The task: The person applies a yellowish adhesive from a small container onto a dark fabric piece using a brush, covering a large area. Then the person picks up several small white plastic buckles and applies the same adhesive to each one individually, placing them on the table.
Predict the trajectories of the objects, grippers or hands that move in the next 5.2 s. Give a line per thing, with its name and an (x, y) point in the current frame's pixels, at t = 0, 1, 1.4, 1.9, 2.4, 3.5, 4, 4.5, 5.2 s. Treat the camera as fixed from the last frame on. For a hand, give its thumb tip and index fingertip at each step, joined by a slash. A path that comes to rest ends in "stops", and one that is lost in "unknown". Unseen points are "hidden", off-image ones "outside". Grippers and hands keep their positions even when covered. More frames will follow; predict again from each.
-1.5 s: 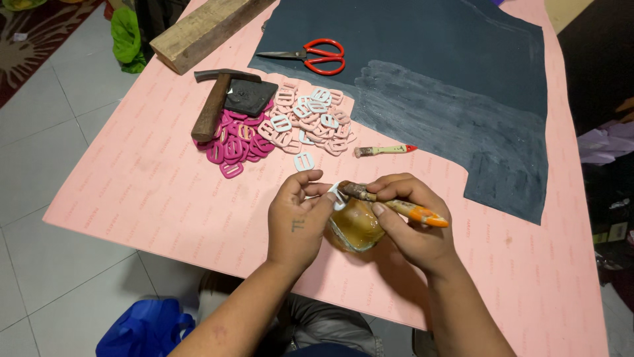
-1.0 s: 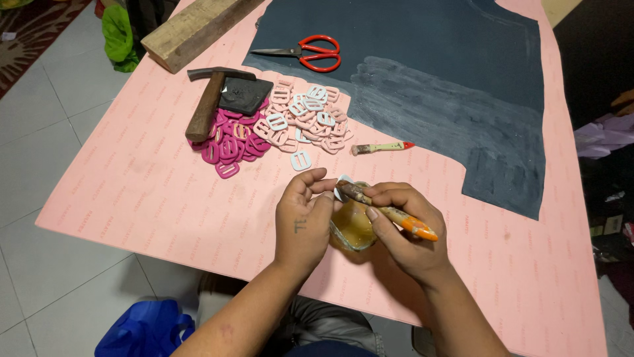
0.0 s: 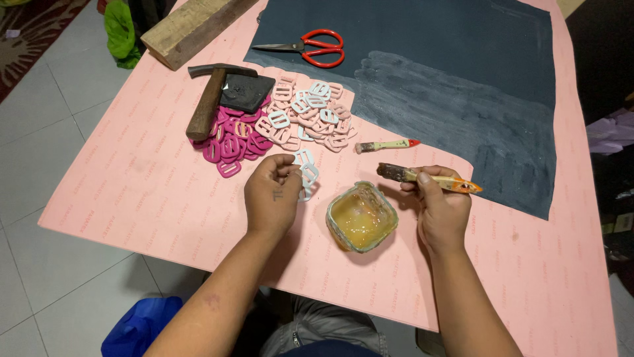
orange-handled brush: (428, 178) (429, 173) (400, 207) (387, 215) (403, 205) (414, 184) (416, 181) (379, 209) (432, 195)
white plastic buckle: (308, 176) (322, 175) stops
white plastic buckle: (304, 158) (312, 156) (342, 178) (345, 174) (340, 179) (346, 164) stops
white plastic buckle: hidden hidden hidden hidden hidden (332, 115) (275, 168) (297, 166) (367, 183)
left hand: (297, 171)/(294, 159) (308, 158)/(306, 148) (336, 184)/(336, 175) (332, 185)/(337, 175) (327, 181)/(332, 177) (326, 123)/(327, 115) (264, 165)/(259, 162) (289, 171)/(287, 163) (357, 193)/(358, 196)
right hand: (423, 176)/(422, 171) (429, 172)/(424, 166) (386, 208)/(385, 196) (373, 220)/(373, 207) (388, 206)/(389, 193) (413, 181)/(409, 176) (414, 178)/(411, 173) (367, 220)/(372, 204) (428, 195)/(435, 187)

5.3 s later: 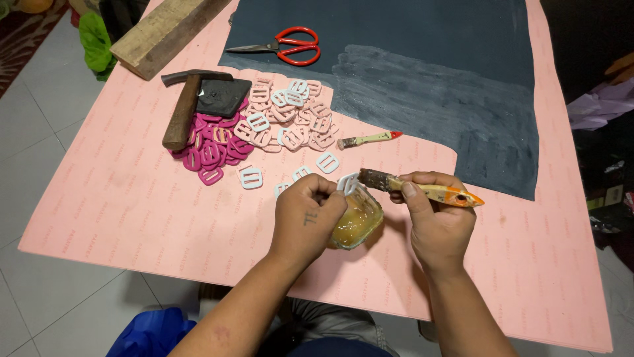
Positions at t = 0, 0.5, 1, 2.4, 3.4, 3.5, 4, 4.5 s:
orange-handled brush: (420, 188) (402, 214) (408, 211) (422, 200) (395, 222) (392, 227) (409, 223) (428, 233)
white plastic buckle: (348, 183) (355, 177) (352, 181) (259, 200) stops
white plastic buckle: (251, 178) (251, 178) (251, 178) (253, 178) (334, 196) (341, 190) (339, 203) (318, 195)
left hand: (341, 194)/(342, 195) (348, 196)/(353, 191) (343, 191)/(346, 191) (247, 187)/(242, 170) (331, 210)/(334, 197) (331, 205)/(337, 192) (327, 207)/(330, 207) (306, 197)/(308, 195)
right hand: (408, 187)/(415, 178) (391, 220)/(394, 207) (396, 216)/(400, 205) (431, 198)/(424, 193) (381, 226)/(382, 213) (379, 232)/(380, 218) (390, 223)/(396, 211) (407, 227)/(410, 216)

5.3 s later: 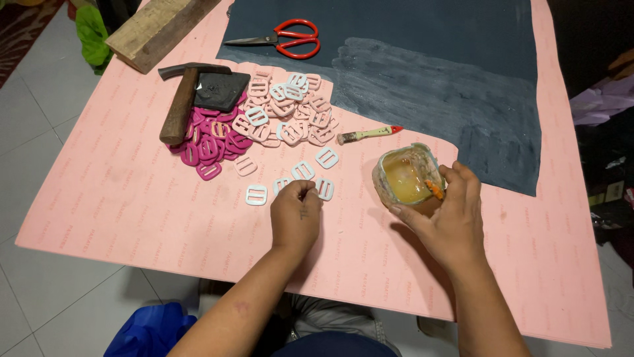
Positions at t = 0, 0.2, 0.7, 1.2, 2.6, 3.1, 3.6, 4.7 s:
orange-handled brush: (434, 188) (491, 204) (420, 175) (474, 209) (449, 213) (482, 210) (442, 199) (417, 230)
glass jar of yellow adhesive: (408, 178) (410, 178) (410, 178) (410, 178) (410, 178) (410, 178) (381, 192) (375, 211)
white plastic buckle: hidden hidden (296, 138) (370, 184) (377, 180) (381, 172) (347, 184) (335, 195)
left hand: (315, 190)/(314, 187) (307, 188)/(306, 180) (294, 144)/(293, 135) (361, 190)/(358, 180) (364, 185)/(366, 178) (371, 180)/(370, 178) (336, 191)/(337, 188) (323, 206)/(323, 205)
right hand: (398, 206)/(444, 168) (463, 200)/(464, 181) (414, 179)/(419, 168) (453, 209)/(462, 192) (442, 209)/(436, 200) (511, 219)/(481, 203) (466, 194)/(438, 188) (400, 230)/(403, 212)

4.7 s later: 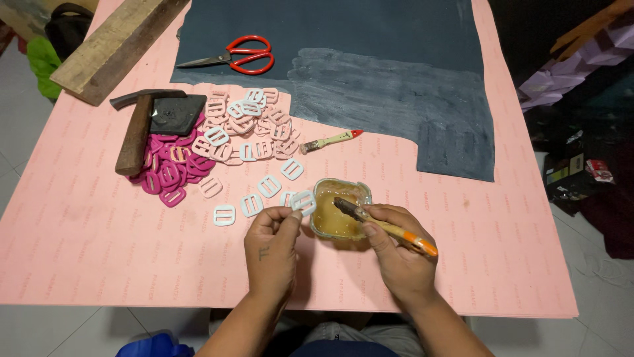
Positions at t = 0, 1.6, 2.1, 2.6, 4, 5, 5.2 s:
orange-handled brush: (386, 227) (414, 238) (434, 248) (423, 219) (420, 226) (386, 210) (383, 219)
white plastic buckle: (303, 203) (287, 236) stops
white plastic buckle: hidden hidden hidden hidden (312, 197) (335, 194) (333, 194)
right hand: (370, 229)/(371, 212) (431, 222)/(410, 225) (449, 225)/(429, 232) (443, 207)/(424, 211) (404, 232)/(407, 217) (374, 217)/(373, 203) (369, 225)/(367, 210)

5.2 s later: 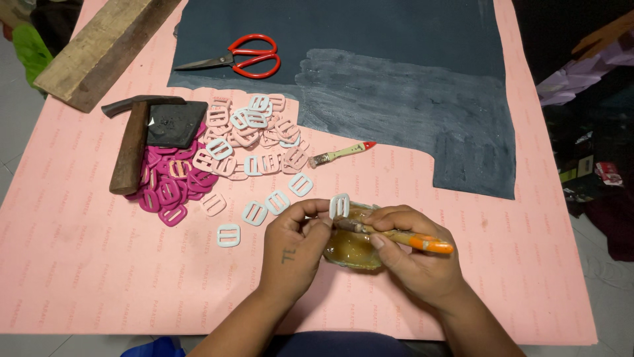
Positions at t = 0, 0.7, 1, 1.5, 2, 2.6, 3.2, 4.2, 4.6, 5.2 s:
orange-handled brush: (394, 236) (407, 230) (416, 227) (412, 193) (412, 196) (416, 199) (409, 200) (391, 221) (404, 218) (411, 208)
glass jar of yellow adhesive: (354, 240) (354, 240) (354, 240) (361, 198) (358, 189) stops
white plastic buckle: (339, 206) (338, 210) (339, 219) (337, 187) (289, 172) (251, 189) hidden (250, 190) stops
white plastic buckle: hidden hidden hidden hidden hidden hidden (282, 162) (337, 188) (329, 195) (336, 243)
left hand: (326, 221)/(332, 211) (324, 214)/(328, 208) (324, 221)/(329, 216) (324, 189)/(327, 185) (276, 179)/(274, 173) (241, 191)/(237, 182) (273, 168)/(278, 165) (322, 197)/(329, 191) (314, 200)/(323, 198) (325, 249)/(329, 232)
right hand: (378, 242)/(377, 227) (396, 233)/(397, 221) (404, 233)/(405, 220) (411, 191)/(405, 180) (408, 197)/(405, 185) (417, 195)/(409, 188) (401, 203)/(400, 190) (381, 222)/(385, 206) (388, 221)/(393, 207) (402, 209)/(403, 196)

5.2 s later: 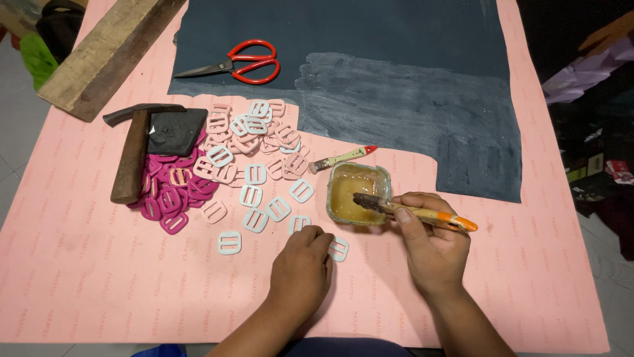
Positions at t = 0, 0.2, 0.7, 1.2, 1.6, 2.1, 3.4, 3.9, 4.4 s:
orange-handled brush: (414, 212) (418, 211) (418, 211) (408, 210) (385, 238) (388, 248) (420, 255) (406, 260) (396, 260)
white plastic buckle: hidden hidden (288, 154) (333, 200) (335, 191) (326, 201) (329, 242) hidden hidden
white plastic buckle: hidden hidden hidden hidden hidden hidden (368, 248) (356, 222) (350, 216)
left hand: (328, 254)/(332, 237) (311, 217)/(309, 210) (277, 167)/(283, 152) (326, 208)/(333, 205) (327, 214)/(337, 202) (316, 211)/(328, 211) (360, 264)/(360, 248) (344, 232)/(348, 221) (341, 232)/(343, 220)
right hand: (405, 214)/(406, 200) (406, 212)/(407, 199) (408, 212)/(411, 198) (394, 214)/(397, 198) (369, 238)/(375, 223) (370, 249)/(376, 236) (412, 254)/(411, 250) (390, 258)/(399, 241) (380, 260)/(385, 247)

